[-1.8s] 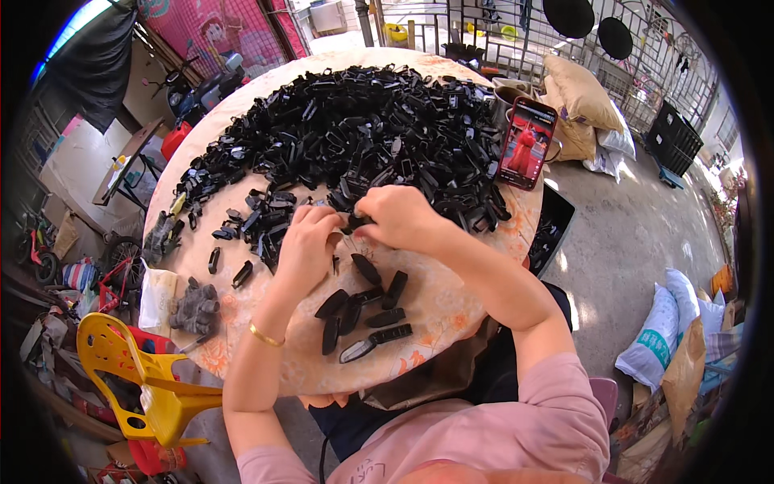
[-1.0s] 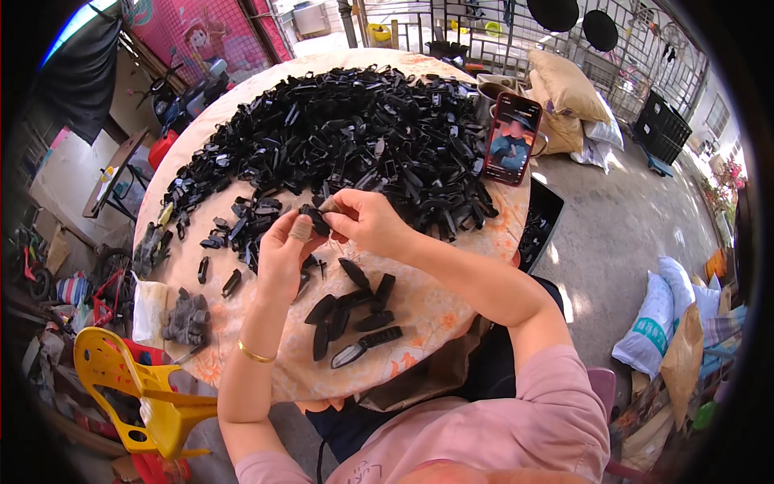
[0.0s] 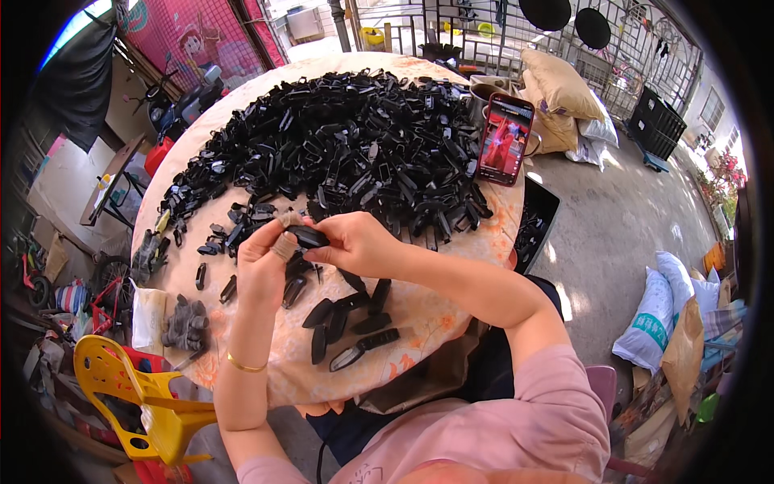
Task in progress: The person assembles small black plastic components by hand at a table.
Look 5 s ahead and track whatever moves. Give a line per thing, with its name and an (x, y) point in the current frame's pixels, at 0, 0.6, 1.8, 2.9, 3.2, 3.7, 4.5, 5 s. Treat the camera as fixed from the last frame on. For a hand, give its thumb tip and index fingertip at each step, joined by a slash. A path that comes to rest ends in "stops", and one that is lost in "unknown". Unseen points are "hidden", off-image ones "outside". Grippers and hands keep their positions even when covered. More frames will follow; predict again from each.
black plastic clip: (307, 236) (325, 288) stops
black plastic clip: hidden hidden (307, 225) (316, 248) (350, 293) stops
black plastic clip: hidden hidden hidden hidden hidden (327, 206) (305, 228) (305, 234)
left hand: (293, 232)/(300, 216) (311, 239)/(302, 236) (304, 228)/(303, 213) (316, 249)/(309, 226) (332, 248)/(332, 236) (313, 221)/(308, 207) (298, 232)/(300, 218) (286, 233)/(290, 216)
right hand: (310, 258)/(318, 245) (353, 241)/(359, 226) (324, 224)/(315, 209) (336, 243)/(330, 225) (343, 244)/(345, 226) (337, 202)/(326, 195) (316, 237)/(308, 217) (310, 251)/(308, 231)

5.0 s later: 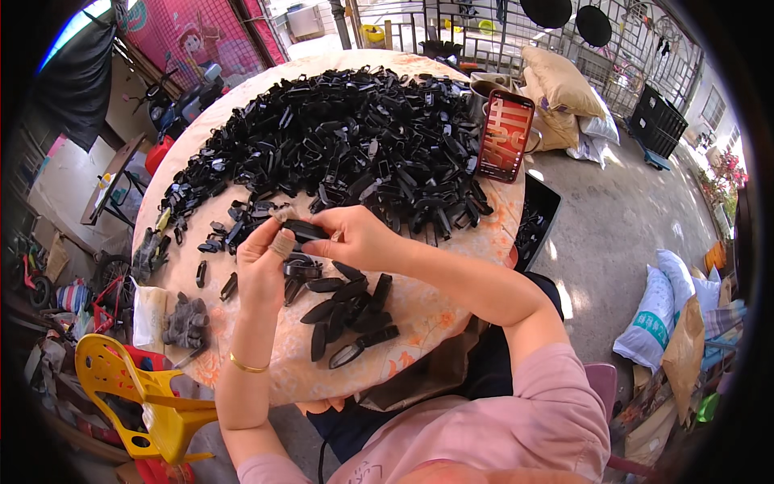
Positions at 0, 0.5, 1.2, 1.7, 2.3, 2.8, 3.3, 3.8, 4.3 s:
black plastic clip: (305, 231) (310, 236) (304, 238) (300, 239) (349, 268) stops
black plastic clip: hidden hidden hidden hidden hidden (316, 208) (283, 224) (304, 232) hidden
left hand: (287, 230)/(290, 213) (302, 238)/(295, 224) (316, 258)/(306, 215) (301, 242)/(294, 221) (304, 218)/(302, 211) (314, 214)/(314, 202) (282, 227)/(279, 204) (294, 227)/(297, 213) unknown
right hand: (310, 248)/(308, 228) (312, 251)/(316, 231) (322, 286)/(309, 260) (314, 237)/(303, 193) (339, 232)/(339, 218) (340, 225)/(341, 215) (350, 223)/(346, 218) (359, 223)/(353, 213) (400, 229)/(378, 225)

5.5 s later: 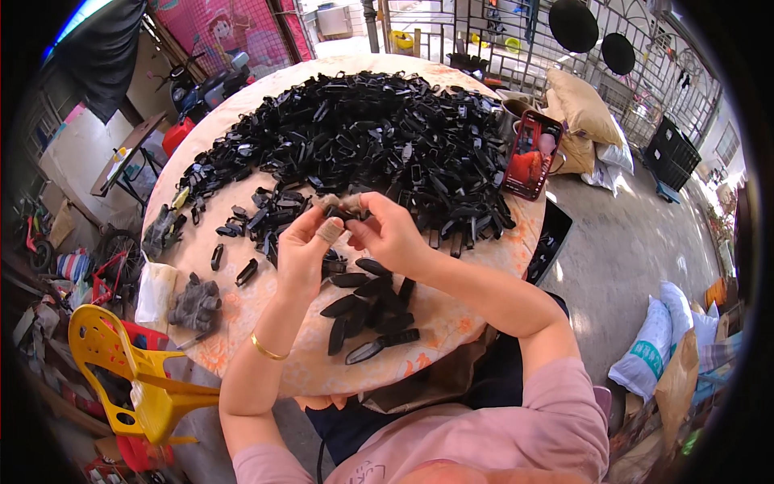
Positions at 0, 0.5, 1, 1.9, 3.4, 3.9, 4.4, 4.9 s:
black plastic clip: (345, 213) (338, 230) (350, 280) stops
black plastic clip: hidden hidden hidden (286, 195) (338, 209) (333, 221) (361, 254) (361, 254)
left hand: (335, 219)/(339, 206) (328, 227)/(333, 210) (351, 246)/(347, 236) (277, 190)/(286, 190) (333, 217)/(335, 207) (323, 219)/(325, 200) (315, 211)/(308, 181) (331, 195)/(333, 172)
right hand: (349, 223)/(344, 208) (339, 253)/(340, 235) (382, 211)/(377, 200) (366, 217)/(355, 207) (345, 228)/(344, 212) (334, 241)/(328, 209) (354, 231)/(350, 224) (371, 185)/(362, 167)

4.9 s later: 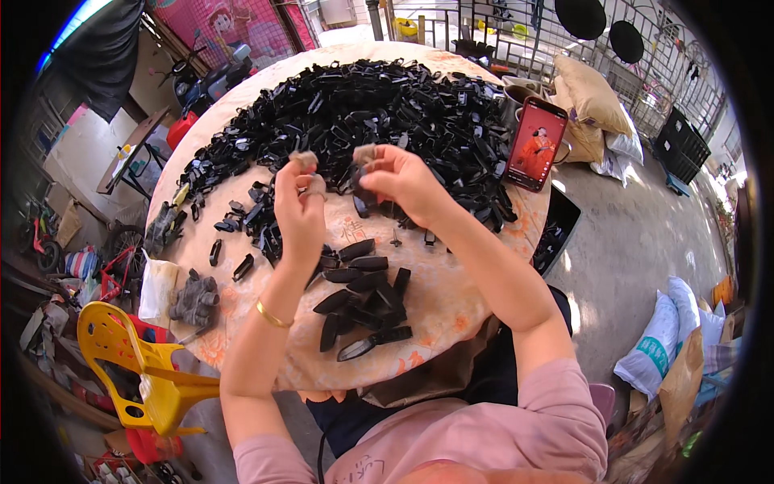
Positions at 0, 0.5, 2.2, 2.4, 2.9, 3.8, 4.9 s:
black plastic clip: (360, 181) (356, 186) (353, 242) (376, 263) hidden hidden hidden
black plastic clip: hidden hidden hidden hidden (299, 198) (324, 204) (326, 212)
left hand: (324, 189)/(325, 165) (339, 207)/(346, 194) (304, 225)/(306, 210) (307, 236)/(309, 224) (295, 202)/(295, 196) (318, 210)/(322, 194) (314, 209)/(318, 196)
right hand: (364, 178)/(355, 159) (362, 176)/(344, 164) (361, 242)/(351, 230) (378, 269)/(371, 257) (331, 263)/(329, 250) (337, 199)/(335, 200) (328, 229)/(330, 213)

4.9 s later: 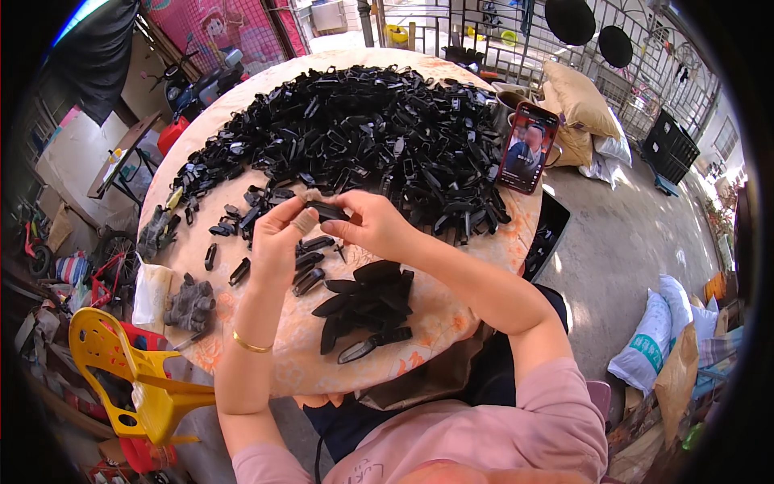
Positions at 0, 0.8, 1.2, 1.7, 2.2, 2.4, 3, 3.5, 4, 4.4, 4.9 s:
black plastic clip: hidden hidden hidden (323, 230) (321, 206) (328, 198) (329, 197) (333, 210) (335, 223) hidden hidden
left hand: (316, 210)/(319, 197) (315, 266)/(299, 233) (322, 227)/(320, 223) (312, 237)/(318, 222) (307, 211)/(314, 200) (322, 210)/(324, 192) (317, 203)/(322, 194) (325, 206)/(329, 198) (332, 226)/(338, 209) (299, 213)/(297, 206) (306, 209)/(298, 207)
right hand: (330, 230)/(331, 215) (333, 241)/(335, 229) (346, 233)/(343, 221) (341, 246)/(337, 233) (334, 210)/(333, 198) (335, 209)/(333, 188) (340, 214)/(337, 190) (338, 218)/(337, 198) (343, 246)/(341, 225) (353, 247)/(352, 232) (341, 208)/(338, 189)

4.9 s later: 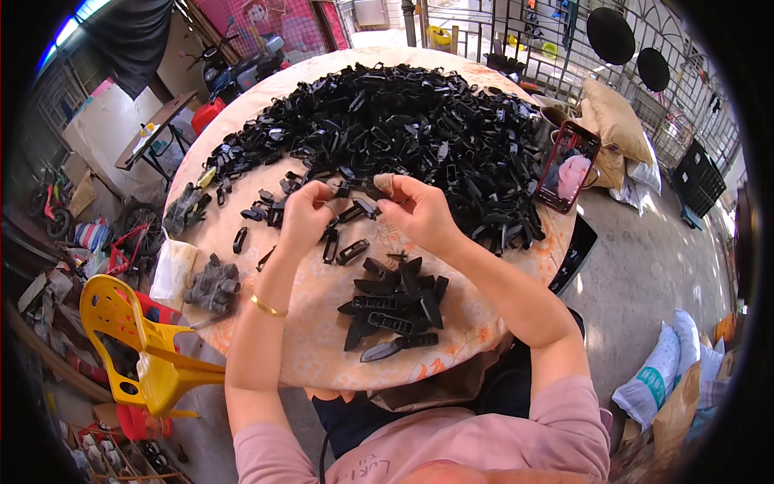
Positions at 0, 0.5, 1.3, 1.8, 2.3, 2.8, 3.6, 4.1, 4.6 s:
black plastic clip: (340, 192) (365, 201) hidden hidden hidden hidden hidden hidden hidden
black plastic clip: hidden hidden hidden (324, 203) (361, 215) (368, 201) (368, 206) (368, 215) hidden
left hand: (339, 205)/(331, 202) (364, 209)/(365, 194) (392, 278)/(397, 256) (320, 205)/(318, 190) (366, 222)/(363, 202) (359, 205)/(357, 184) (354, 201)/(354, 179) (360, 211)/(366, 193) (369, 215)/(370, 221)
right hand: (377, 208)/(375, 188) (375, 215)/(375, 199) (388, 225)/(374, 206) (383, 206)/(375, 186) (388, 200)/(384, 193) (385, 200)/(376, 180) (371, 212)/(376, 182) (368, 239)/(371, 208) (372, 223)/(372, 178)

